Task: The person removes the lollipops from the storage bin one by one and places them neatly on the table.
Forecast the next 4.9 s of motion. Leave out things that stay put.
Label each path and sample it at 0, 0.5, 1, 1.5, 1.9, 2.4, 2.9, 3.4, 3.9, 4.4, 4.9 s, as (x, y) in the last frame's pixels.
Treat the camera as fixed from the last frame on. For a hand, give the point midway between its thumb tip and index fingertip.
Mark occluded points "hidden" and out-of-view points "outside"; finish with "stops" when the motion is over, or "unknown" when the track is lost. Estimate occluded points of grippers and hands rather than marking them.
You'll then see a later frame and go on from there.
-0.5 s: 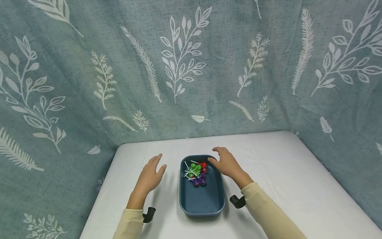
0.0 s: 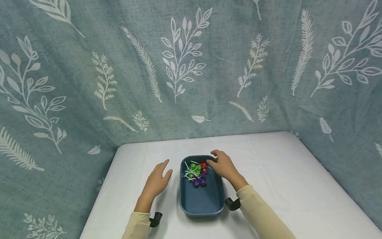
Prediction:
bright red lollipop: (204, 165) (204, 165) (204, 165) (204, 165) (202, 164) (202, 165) (201, 165) (201, 165) (201, 163) (201, 160) (207, 157)
left hand: (175, 163) (180, 166) (184, 168) (186, 170) stops
right hand: (213, 155) (210, 158) (209, 159) (209, 161) (209, 162) (207, 162) (206, 164) (205, 164) (204, 163) (205, 160) (210, 156)

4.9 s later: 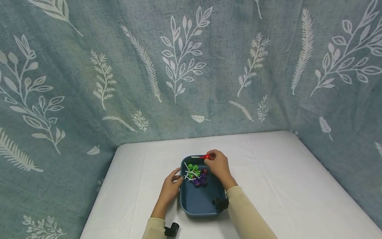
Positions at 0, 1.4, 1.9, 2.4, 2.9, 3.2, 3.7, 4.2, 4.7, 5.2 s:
bright red lollipop: (207, 157) (236, 163) (237, 167) stops
right hand: (211, 155) (239, 162) (239, 165) (240, 166) (241, 166) (240, 166) (241, 165) (237, 155) (226, 151) (215, 154)

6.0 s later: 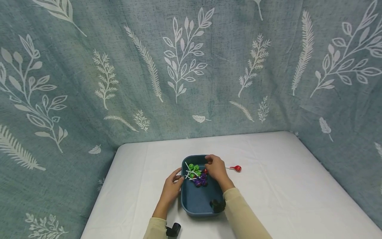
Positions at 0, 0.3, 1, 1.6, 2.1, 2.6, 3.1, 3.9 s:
dark red lollipop with yellow stick: (205, 171) hidden hidden (202, 172) (200, 169) (202, 165) (210, 161) (229, 162)
right hand: (210, 160) (209, 162) (208, 165) (205, 169) (204, 167) (205, 164) (213, 159) (235, 159)

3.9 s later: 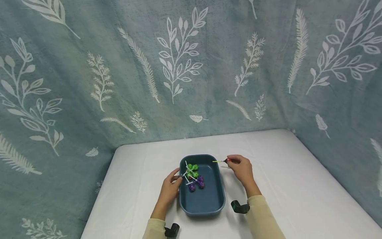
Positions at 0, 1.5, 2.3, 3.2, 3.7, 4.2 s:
dark red lollipop with yellow stick: (227, 161) (237, 173) stops
right hand: (232, 158) (241, 170) (242, 168) (221, 156) (210, 154) (205, 157)

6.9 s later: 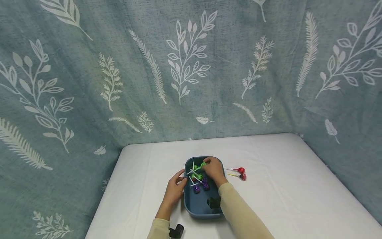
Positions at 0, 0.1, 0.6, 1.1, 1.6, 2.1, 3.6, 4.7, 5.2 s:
green lollipop: (203, 165) (204, 164) (207, 160) (214, 158) (224, 160) (235, 162) (244, 181) hidden hidden
right hand: (207, 163) (208, 162) (211, 159) (218, 157) (227, 158) (238, 161) (247, 179) (235, 159) (222, 153)

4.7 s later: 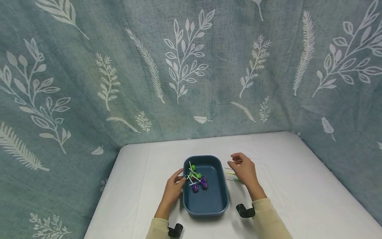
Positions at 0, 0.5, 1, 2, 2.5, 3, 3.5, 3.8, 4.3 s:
right hand: (233, 158) (220, 152) (209, 152) (201, 159) (199, 164) (198, 165) (197, 168) stops

